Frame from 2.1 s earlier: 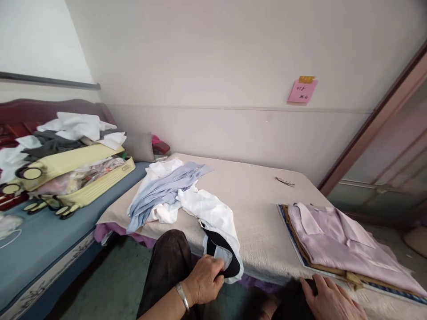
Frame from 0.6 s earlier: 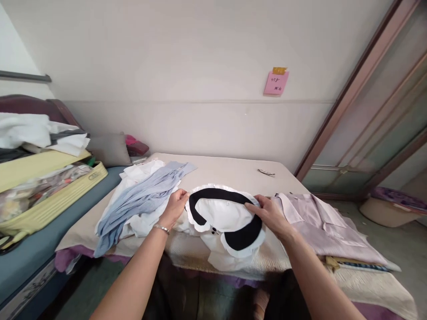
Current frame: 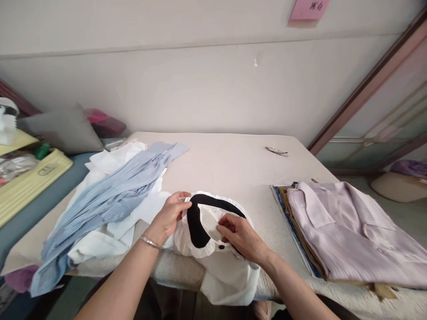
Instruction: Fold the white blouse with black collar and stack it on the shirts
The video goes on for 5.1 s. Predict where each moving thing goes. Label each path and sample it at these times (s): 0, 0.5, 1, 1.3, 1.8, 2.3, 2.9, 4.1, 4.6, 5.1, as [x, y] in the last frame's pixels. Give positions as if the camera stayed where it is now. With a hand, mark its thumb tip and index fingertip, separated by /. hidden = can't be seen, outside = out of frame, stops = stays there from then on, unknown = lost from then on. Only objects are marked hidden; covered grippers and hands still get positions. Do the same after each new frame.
white blouse with black collar: [210, 240] [215, 253] [216, 249] [215, 240] [208, 240] [209, 241] [217, 249] [211, 241] stops
left hand: [194, 204]/[191, 196] [214, 233]/[219, 209] [206, 218]/[206, 206] [201, 226]/[201, 219] [188, 200]/[185, 209] [182, 196]/[180, 201] [216, 236]/[222, 217] [188, 218]/[198, 211] [186, 218]/[195, 220] [195, 219]/[203, 217]
right hand: [216, 225]/[220, 231] [227, 211]/[217, 217] [253, 200]/[254, 199] [263, 201]/[265, 198] [244, 203]/[234, 208] [244, 214]/[241, 207] [242, 210]/[237, 197] [237, 219]/[231, 211] [234, 220]/[233, 212] [240, 226]/[234, 211]

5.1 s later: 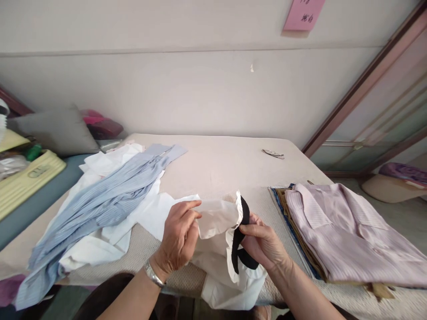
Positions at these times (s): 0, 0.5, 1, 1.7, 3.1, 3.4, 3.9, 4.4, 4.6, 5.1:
white blouse with black collar: [212, 244] [220, 259] [217, 256] [229, 261] [221, 252] [223, 251] [211, 241] [196, 238] [192, 235] [196, 231]
left hand: [195, 222]/[203, 220] [221, 235]/[221, 220] [215, 228]/[216, 220] [199, 221]/[196, 223] [189, 223]/[194, 209] [191, 218]/[191, 223] [168, 196]/[167, 199] [157, 191]/[154, 190] [153, 190]/[149, 189] [150, 190]/[145, 189]
right hand: [241, 228]/[235, 213] [232, 227]/[229, 213] [230, 227]/[223, 213] [221, 236]/[220, 232] [256, 219]/[253, 221] [257, 216]/[256, 218] [253, 215]/[258, 217] [238, 226]/[233, 212] [231, 228]/[232, 225] [252, 219]/[251, 219]

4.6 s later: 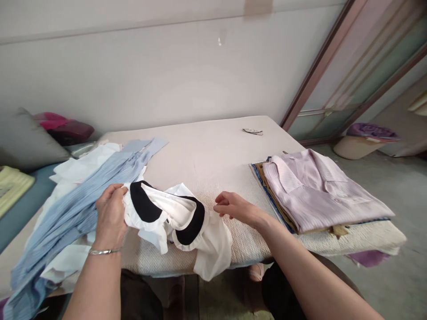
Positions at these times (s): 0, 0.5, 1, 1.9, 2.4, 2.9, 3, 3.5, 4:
white blouse with black collar: [179, 222] [179, 217] [181, 217] [176, 266] hidden outside outside [110, 70] [193, 204]
left hand: [130, 188]/[126, 188] [127, 188]/[122, 188] [131, 186]/[127, 186] [75, 237]/[89, 231] unknown
right hand: [214, 207]/[216, 205] [229, 195]/[230, 196] [229, 197]/[229, 201] [275, 209]/[279, 218] unknown

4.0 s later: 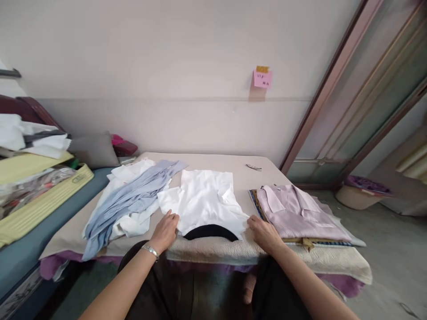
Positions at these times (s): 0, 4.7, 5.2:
left hand: [168, 228]/[179, 223] [169, 195]/[166, 193] [164, 196]/[166, 195]
right hand: [256, 227]/[249, 228] [257, 203]/[258, 203] [256, 193]/[259, 193]

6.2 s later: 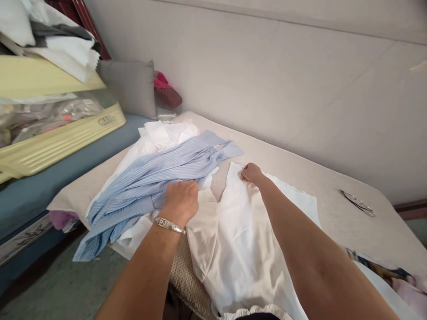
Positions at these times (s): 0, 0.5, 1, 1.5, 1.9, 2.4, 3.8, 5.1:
white blouse with black collar: [252, 242] [257, 244] [261, 248] [269, 260] [278, 255] [277, 263] [278, 262] [283, 246]
left hand: [187, 197]/[191, 194] [184, 195]/[189, 194] [186, 195]/[191, 194] [210, 187]/[207, 185] [214, 221]/[206, 210] [227, 259]/[210, 242] [218, 252]/[222, 259] [231, 286]/[235, 272]
right hand: [244, 177]/[243, 176] [238, 173]/[240, 169] [246, 189]/[252, 182] [205, 211]/[210, 215] [234, 216]/[237, 226] [291, 252]/[288, 261] [281, 255]/[291, 261] unknown

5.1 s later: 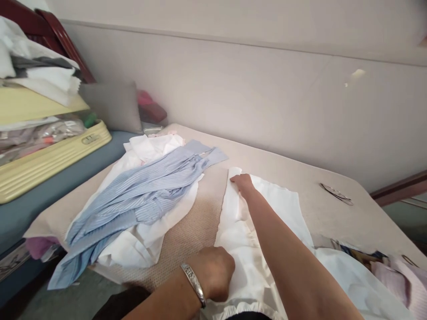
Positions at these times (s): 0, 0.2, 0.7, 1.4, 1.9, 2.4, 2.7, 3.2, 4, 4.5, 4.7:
white blouse with black collar: [267, 244] [263, 242] [262, 242] [269, 269] [276, 259] [280, 265] [264, 250] [269, 247] [275, 261] [266, 256] [286, 264]
left hand: [218, 292]/[223, 278] [218, 296]/[224, 281] [221, 297]/[225, 285] [205, 255]/[213, 263] [234, 250]/[233, 252] [237, 200]/[234, 198] [233, 174]/[229, 175] [244, 180]/[238, 171] [306, 214]/[299, 208] [299, 207]/[298, 204] [297, 204]/[297, 201]

